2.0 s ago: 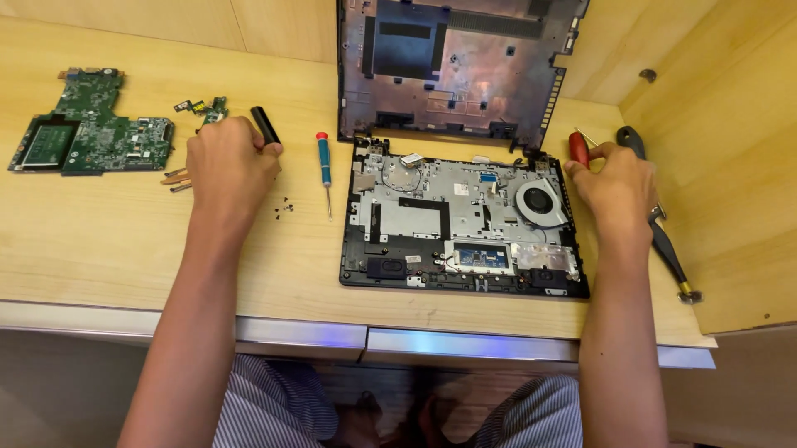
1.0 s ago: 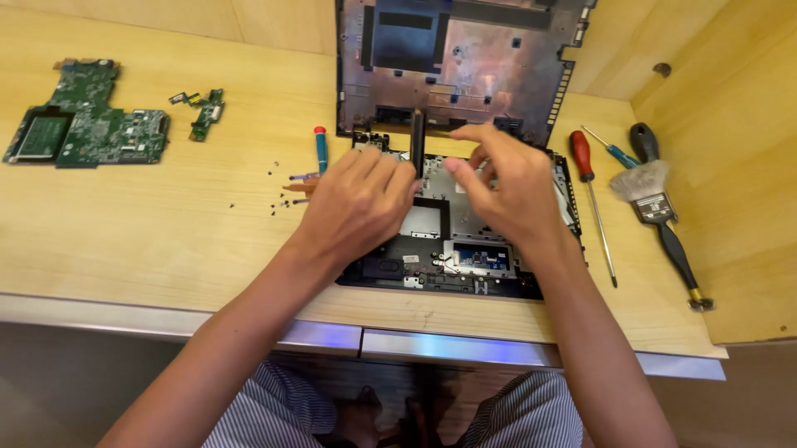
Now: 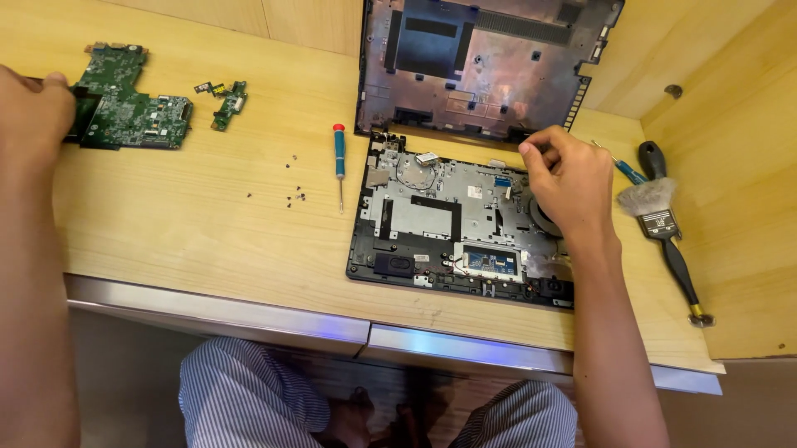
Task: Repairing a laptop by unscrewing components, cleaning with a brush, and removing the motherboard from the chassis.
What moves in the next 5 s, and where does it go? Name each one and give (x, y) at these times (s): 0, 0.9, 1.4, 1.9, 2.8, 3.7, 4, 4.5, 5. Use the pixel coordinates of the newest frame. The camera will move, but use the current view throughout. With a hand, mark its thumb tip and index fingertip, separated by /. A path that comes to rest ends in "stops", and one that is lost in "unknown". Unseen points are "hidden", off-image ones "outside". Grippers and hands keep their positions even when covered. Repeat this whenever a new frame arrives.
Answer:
green laptop motherboard: (121, 107) (246, 118) (213, 103) (244, 79) (517, 115) (469, 116) (500, 134) (501, 136) (488, 149)
copper heat pipe with black heatsink: (34, 85) (135, 127) (135, 127) (135, 127) (135, 127) hidden hidden hidden hidden
small green circuit board with cable: (227, 102) (290, 103) stops
left hand: (57, 77)/(39, 98) (273, 110)/(200, 125) (208, 66)/(171, 59) (220, 39)/(213, 26) (465, 136)/(504, 122) (475, 145)/(456, 127) (498, 160)/(479, 141) (500, 171)/(484, 150) (488, 163)/(469, 151)
right hand: (525, 148)/(526, 149) (526, 148)/(527, 149) (525, 149)/(524, 151) (525, 138)/(524, 148) (568, 125)/(579, 130) (545, 212)/(546, 180) (554, 201)/(556, 182) (577, 208)/(573, 185) (559, 230)/(560, 188)

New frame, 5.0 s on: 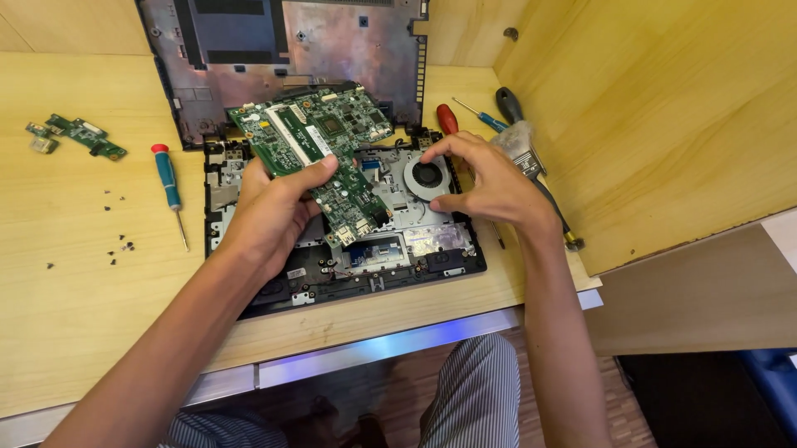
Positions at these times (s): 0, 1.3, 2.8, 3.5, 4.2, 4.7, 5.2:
green laptop motherboard: (318, 149) (314, 136) (371, 191) (378, 200) (383, 202) stops
left hand: (331, 161)/(316, 149) (333, 152)/(299, 140) (329, 162)/(320, 125) (338, 170)/(328, 140) (346, 181)/(328, 140) (346, 184)/(328, 125) (343, 187)/(328, 139)
right hand: (433, 207)/(422, 163) (421, 196)/(412, 162) (449, 166)/(434, 156) (418, 187)/(417, 167) (419, 185)/(419, 169) (414, 184)/(414, 170) (434, 166)/(429, 155)

